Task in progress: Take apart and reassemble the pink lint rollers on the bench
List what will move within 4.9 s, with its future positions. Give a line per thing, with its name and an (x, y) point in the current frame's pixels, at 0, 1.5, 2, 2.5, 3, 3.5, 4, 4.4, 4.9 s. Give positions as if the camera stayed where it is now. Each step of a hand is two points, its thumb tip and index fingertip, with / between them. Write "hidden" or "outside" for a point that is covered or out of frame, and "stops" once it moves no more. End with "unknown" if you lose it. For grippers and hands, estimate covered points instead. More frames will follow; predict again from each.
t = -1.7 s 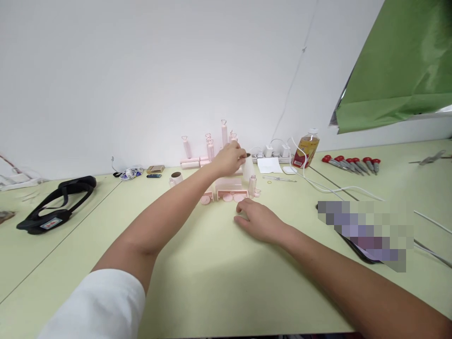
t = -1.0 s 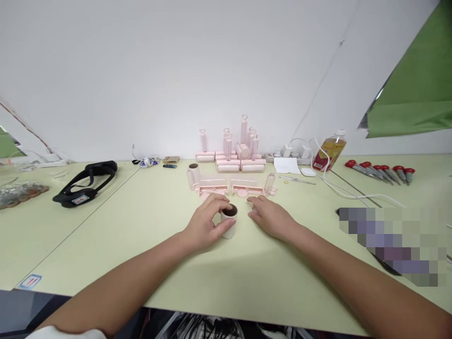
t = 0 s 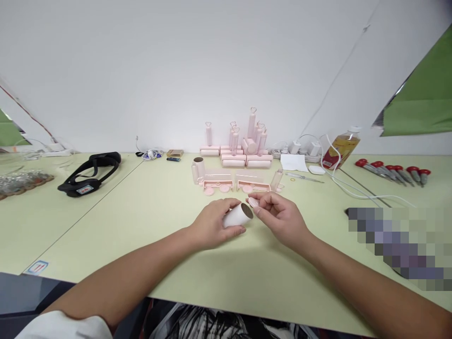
white lint paper roll: (238, 216) (233, 209) (228, 210) (225, 209) (223, 217) (235, 216) stops
round pink end cap: (254, 202) (242, 201) (230, 194) hidden hidden hidden hidden hidden hidden
round pink end cap: (247, 189) (247, 189) (247, 189) (247, 189) (271, 238) (250, 203) stops
left hand: (243, 230)/(243, 206) (241, 220)/(238, 198) (236, 211)/(229, 193) (227, 209)/(220, 197) (212, 226)/(221, 216) (232, 231)/(233, 214) (236, 228)/(236, 209) (234, 225)/(235, 207) (237, 228)/(236, 208)
right hand: (254, 209)/(263, 213) (262, 207)/(272, 182) (253, 200)/(250, 185) (253, 203)/(249, 199) (276, 246)/(271, 245) (254, 207)/(245, 197) (251, 213)/(241, 199) (251, 212)/(243, 204) (251, 213)/(245, 200)

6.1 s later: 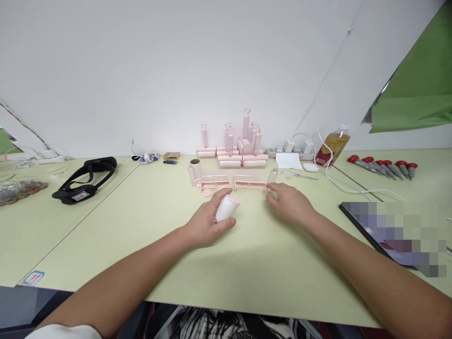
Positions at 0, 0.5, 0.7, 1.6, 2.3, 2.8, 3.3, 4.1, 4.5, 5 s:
white lint paper roll: (226, 209) (227, 209) (217, 205) (223, 210) (229, 221) (230, 219) (232, 229) (233, 227) (231, 224) (231, 219)
round pink end cap: hidden hidden (214, 227) (219, 228) (220, 239) hidden hidden hidden hidden hidden
round pink end cap: (234, 199) (235, 198) hidden hidden hidden (243, 211) (245, 229) (243, 227) (241, 224) (240, 219)
pink roller holder frame: (250, 185) (251, 194) (245, 209) (240, 237) (241, 238) (235, 236) (248, 226) (249, 223) (247, 221) (245, 220)
left hand: (233, 220)/(230, 190) (234, 222)/(231, 191) (224, 202)/(222, 184) (231, 203)/(228, 194) (238, 216)/(240, 205) (233, 232)/(245, 207) (243, 245)/(250, 218) (244, 242)/(235, 225) (244, 241)/(232, 223) (241, 230)/(231, 217)
right hand: (270, 194)/(266, 187) (267, 200)/(269, 205) (265, 208)/(260, 205) (242, 210)/(253, 224) (244, 205)/(247, 221) (248, 204)/(236, 221) (242, 233)/(237, 229) (239, 233)/(253, 229) (237, 231)/(248, 228) (239, 233)/(243, 225)

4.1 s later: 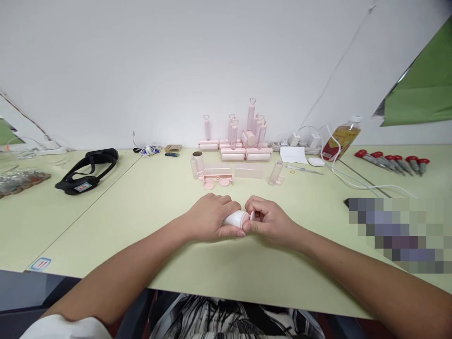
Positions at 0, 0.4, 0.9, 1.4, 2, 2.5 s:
white lint paper roll: (235, 220) (234, 217) (233, 212) (231, 213) (232, 206) (229, 201)
round pink end cap: (245, 220) (244, 217) (243, 212) (242, 213) (245, 203) hidden
pink roller holder frame: (252, 217) (250, 214) (247, 214) (245, 214) (243, 210) (237, 209)
left hand: (247, 235)/(237, 218) (246, 234)/(234, 216) (243, 223)/(233, 211) (243, 224)/(231, 214) (241, 215)/(233, 200) (231, 209)/(228, 200)
right hand: (242, 226)/(255, 223) (240, 224)/(250, 221) (241, 226)/(245, 219) (238, 224)/(247, 223) (243, 213)/(241, 208) (273, 178)/(271, 170)

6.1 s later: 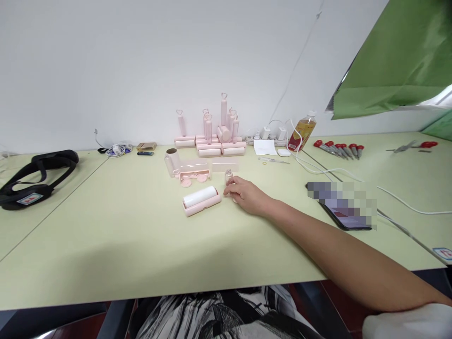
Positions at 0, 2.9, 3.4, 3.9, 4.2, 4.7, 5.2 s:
clear pink roller handle: (229, 179) (230, 178) (229, 177) (230, 179) (219, 197) (215, 193) (222, 206)
small pink handle plug: hidden hidden hidden hidden hidden (245, 189) (241, 201)
right hand: (232, 193)/(224, 197) (233, 192)/(224, 195) (233, 192)/(224, 195) (233, 192)/(225, 196) (232, 208)/(223, 215) (239, 174)/(240, 175) (232, 183)/(233, 183)

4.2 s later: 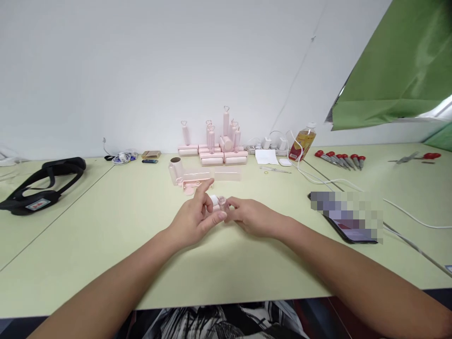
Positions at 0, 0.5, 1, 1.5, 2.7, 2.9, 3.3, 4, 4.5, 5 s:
clear pink roller handle: (221, 206) (218, 202) (224, 216) (217, 214) (219, 218) (219, 220) (221, 227) (222, 232) (224, 231) (216, 209)
small pink handle plug: hidden (247, 199) (243, 210) (240, 220) (236, 213) (234, 217) (230, 227) (230, 233) (230, 232) (232, 213)
left hand: (223, 214)/(216, 184) (212, 200)/(204, 201) (223, 223)/(218, 218) (221, 222)/(219, 219) (222, 224)/(221, 217) (222, 227)/(221, 220) (224, 235)/(221, 230) (227, 239)/(220, 233) (231, 238)/(224, 231) (216, 214)/(210, 203)
right hand: (234, 217)/(225, 224) (241, 184)/(242, 184) (234, 192)/(235, 192) (229, 201)/(229, 203) (228, 201)/(235, 213) (227, 206)/(245, 225) (222, 221)/(241, 230) (219, 222)/(239, 235) (219, 220)/(238, 235) (231, 208)/(228, 215)

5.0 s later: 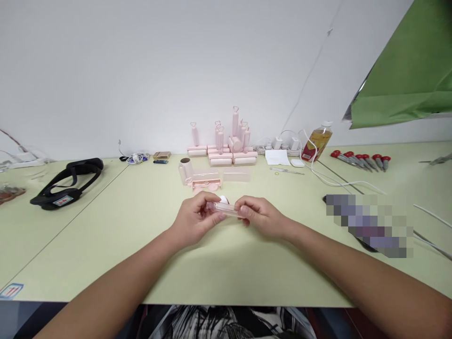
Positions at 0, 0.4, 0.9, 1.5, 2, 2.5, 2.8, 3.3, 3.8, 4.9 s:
white lint paper roll: (220, 201) (220, 201) (220, 201) (220, 201) (220, 201) (220, 201) (216, 203) (211, 209) (207, 198) (210, 200)
pink roller holder frame: (227, 204) (227, 204) (227, 204) (227, 204) (227, 204) (221, 209) (218, 212) (212, 221) (214, 210) (217, 212)
clear pink roller handle: (225, 209) (226, 214) (229, 218) (227, 218) (229, 218) (229, 213) (235, 217) (234, 222) (232, 212) (233, 213)
left hand: (225, 214)/(219, 204) (231, 220)/(228, 210) (225, 210)/(227, 216) (225, 209)/(226, 213) (228, 209)/(222, 220) (221, 204)/(218, 215) (216, 200)/(218, 202) (218, 217)/(212, 208) (217, 199)/(216, 185) (225, 209)/(222, 189)
right hand: (240, 208)/(237, 216) (231, 227)/(225, 222) (234, 230)/(229, 227) (234, 230)/(233, 229) (236, 230)/(234, 228) (233, 225)/(232, 221) (236, 226)/(232, 218) (238, 220)/(231, 216) (241, 211)/(227, 204) (239, 212)/(227, 205)

